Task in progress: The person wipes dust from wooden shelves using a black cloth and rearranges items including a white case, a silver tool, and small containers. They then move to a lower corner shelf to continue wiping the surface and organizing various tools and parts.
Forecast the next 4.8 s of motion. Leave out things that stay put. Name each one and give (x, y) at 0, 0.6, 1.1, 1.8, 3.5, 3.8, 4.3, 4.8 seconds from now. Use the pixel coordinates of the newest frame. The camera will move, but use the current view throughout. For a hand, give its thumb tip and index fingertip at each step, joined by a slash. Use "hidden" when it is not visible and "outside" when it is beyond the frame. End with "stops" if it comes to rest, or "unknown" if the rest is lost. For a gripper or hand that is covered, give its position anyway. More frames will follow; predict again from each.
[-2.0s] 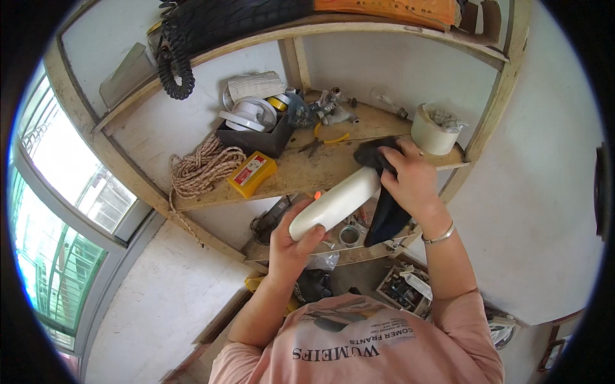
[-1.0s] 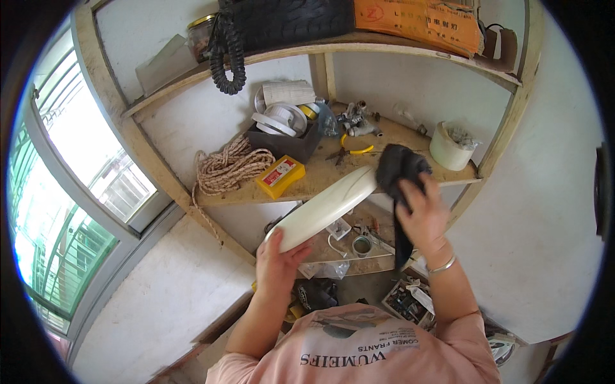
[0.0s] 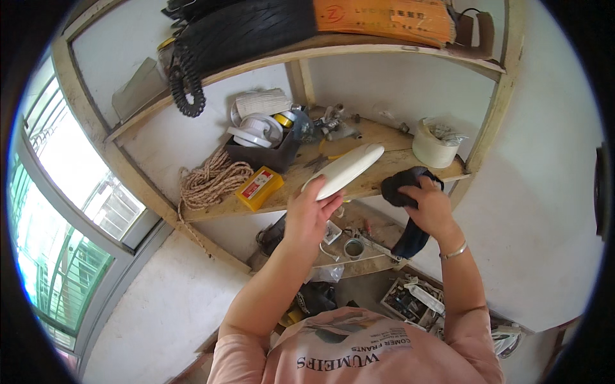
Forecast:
long white plastic case: (344, 172) (372, 145) (367, 148) stops
black and blue cloth: (409, 204) (436, 243) (423, 263) (377, 322) (381, 288) (380, 294) (376, 306) (402, 312)
small white box with wire: (329, 232) (329, 232) (329, 232) (313, 253) (228, 96) (209, 114) (208, 112) (198, 105)
left hand: (319, 178)/(325, 177) (357, 151)/(346, 152) (351, 188)/(344, 185) (303, 244)/(298, 245) (218, 95)/(217, 87) (201, 120)/(197, 124) (198, 128)/(199, 119) (194, 123)/(195, 120)
right hand: (409, 207)/(403, 190) (442, 243)/(445, 225) (427, 256)/(432, 246) (379, 321)/(386, 319) (379, 286)/(383, 280) (380, 293)/(385, 288) (375, 304)/(382, 299) (402, 307)/(408, 305)

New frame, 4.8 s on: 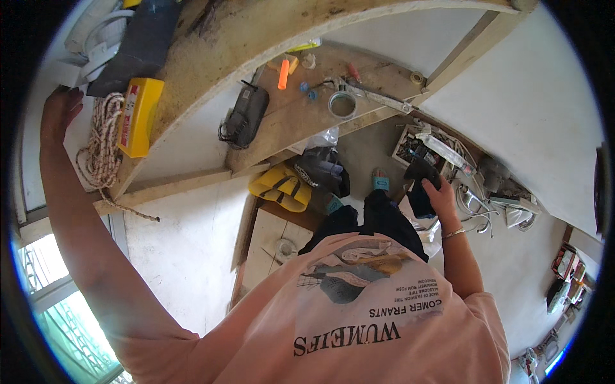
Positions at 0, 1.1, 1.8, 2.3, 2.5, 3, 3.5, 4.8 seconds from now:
black and blue cloth: (421, 185) (399, 191) (399, 183) (406, 168) (395, 162) (392, 173) (405, 185) (406, 195)
small white box with wire: (65, 75) (60, 93) stops
silver foil tape roll: (342, 105) (339, 105) (350, 115) (364, 170) (224, 212) (82, 149) (82, 155) (82, 155)
left hand: (70, 95)/(72, 89) (327, 129)/(323, 116) (339, 127)/(340, 128) (331, 194)/(334, 182) (224, 241)/(209, 223) (103, 169)/(93, 157) (305, 140)/(304, 130) (348, 96)/(351, 95)
right hand: (421, 180)/(427, 173) (403, 188)/(405, 184) (400, 186)/(406, 176) (408, 157)/(415, 132) (403, 159)/(408, 140) (394, 172)/(401, 150) (407, 188)/(416, 178) (405, 200)/(410, 196)

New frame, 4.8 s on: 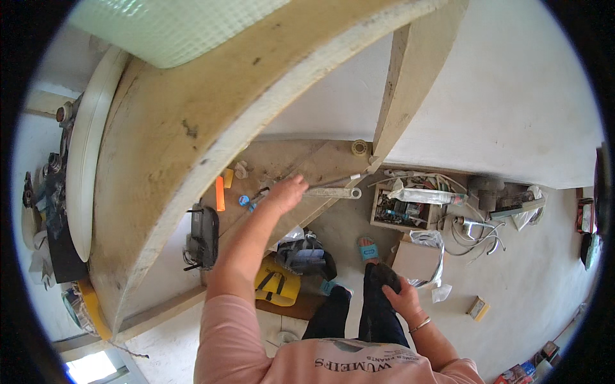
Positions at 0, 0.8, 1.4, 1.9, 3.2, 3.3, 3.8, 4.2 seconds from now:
black and blue cloth: (385, 280) (400, 243) (334, 188) (324, 143) (323, 143) (333, 143) (335, 146) (333, 149)
silver wrench and thin black rod: (327, 189) (323, 219) (315, 283) (317, 319) (314, 310) (304, 315) (273, 313) (247, 284)
left hand: (297, 191)/(301, 188) (308, 215)/(304, 212) (313, 301)/(306, 295) (321, 332)/(315, 328) (322, 326)/(314, 323) (313, 329)/(304, 326) (284, 327)/(277, 327) (263, 298)/(254, 300)
right hand: (383, 288)/(390, 279) (405, 244)/(408, 234) (328, 158)/(329, 142) (289, 152)/(281, 134) (324, 158)/(312, 146) (333, 156)/(324, 139) (335, 166)/(324, 149) (333, 172)/(323, 155)

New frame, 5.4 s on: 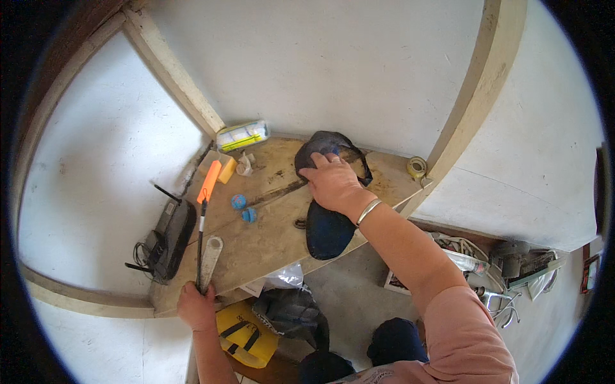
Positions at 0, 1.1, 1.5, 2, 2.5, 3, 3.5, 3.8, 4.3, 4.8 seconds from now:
black and blue cloth: (330, 197) (335, 197) (334, 188) (441, 248) (400, 159) (426, 159) (424, 223) (407, 187) (342, 238) (301, 260)
silver wrench and thin black rod: (206, 264) (208, 251) (203, 251) (207, 250) (205, 248) (209, 249) (214, 248) (214, 247) (209, 250) (213, 245)
left hand: (209, 288)/(194, 290) (211, 278)/(197, 282) (208, 280)/(194, 282) (208, 278)/(194, 282) (207, 276)/(193, 281) (209, 277)/(196, 281) (213, 277)/(200, 281) (213, 278)/(200, 282) (210, 279)/(196, 283) (213, 277)/(200, 279)
right hand: (316, 182)/(311, 171) (333, 167)/(330, 154) (310, 170)/(322, 153) (428, 216)/(442, 216) (345, 163)/(347, 150) (391, 158)/(396, 155) (427, 169)/(437, 169) (392, 158)/(399, 147) (343, 215)/(341, 198) (271, 251)/(275, 242)

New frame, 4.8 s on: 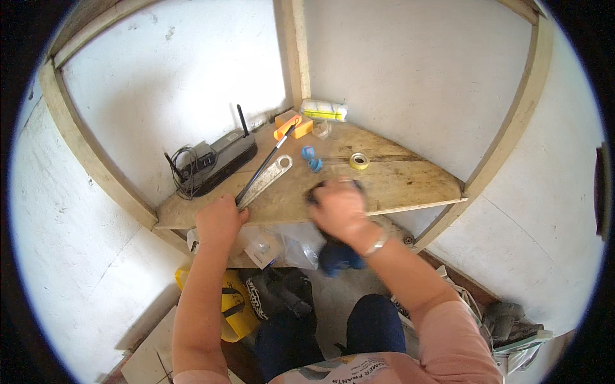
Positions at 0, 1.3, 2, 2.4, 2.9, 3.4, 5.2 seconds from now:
black and blue cloth: (336, 232) (306, 196) stops
silver wrench and thin black rod: (261, 182) (244, 166) (247, 166) (246, 165) (239, 173) hidden (217, 169)
pair of small blue plastic fittings: (312, 158) hidden hidden (368, 146) (373, 151) (403, 163) hidden
left hand: (244, 213)/(228, 210) (231, 193)/(226, 193) (234, 192)/(229, 192) (232, 189)/(229, 191) (236, 188)/(222, 186) (233, 186)/(219, 181) (218, 190)/(205, 188)
right hand: (317, 207)/(324, 201) (294, 136)/(305, 121) (316, 156)/(322, 141) (362, 150)/(371, 140) (365, 164)/(365, 139) (397, 145)/(395, 133) (422, 300)/(423, 297)

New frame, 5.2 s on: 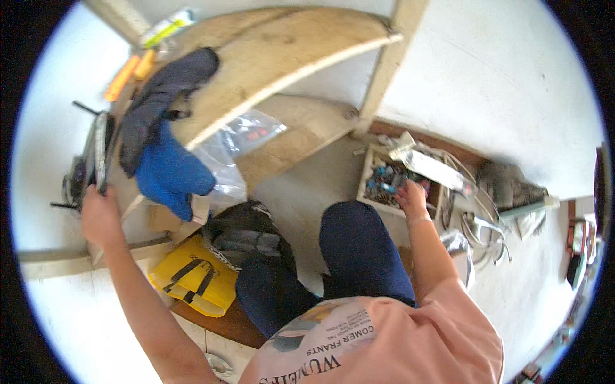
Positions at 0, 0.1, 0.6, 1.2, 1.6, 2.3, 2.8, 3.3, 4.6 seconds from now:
black and blue cloth: (165, 134) (165, 134) (165, 134) (318, 54) (261, 38) (254, 41) (254, 41) (254, 41) (272, 37)
silver wrench and thin black rod: (101, 158) (121, 136) (121, 134) (124, 135) (126, 132) (127, 131) (121, 134) (117, 137) (127, 133)
paint roller with orange handle: (144, 50) (144, 50) (144, 50) (144, 50) (144, 50) (146, 25) (344, 1) (432, 199) (379, 218)
left hand: (113, 177)/(102, 185) (123, 175)/(112, 182) (127, 172)/(116, 176) (127, 175)/(122, 179) (124, 172)/(124, 174) (127, 174)/(126, 176) (125, 173)/(113, 177) (117, 171)/(107, 179) (126, 175)/(124, 176)
right hand: (407, 183)/(407, 178) (403, 166)/(400, 159) (166, 117)/(163, 73) (330, 29)/(335, 20) (247, 23)/(252, 15) (170, 45)/(144, 49) (394, 57)/(373, 41) (448, 210)/(443, 196) (235, 45)/(233, 10)

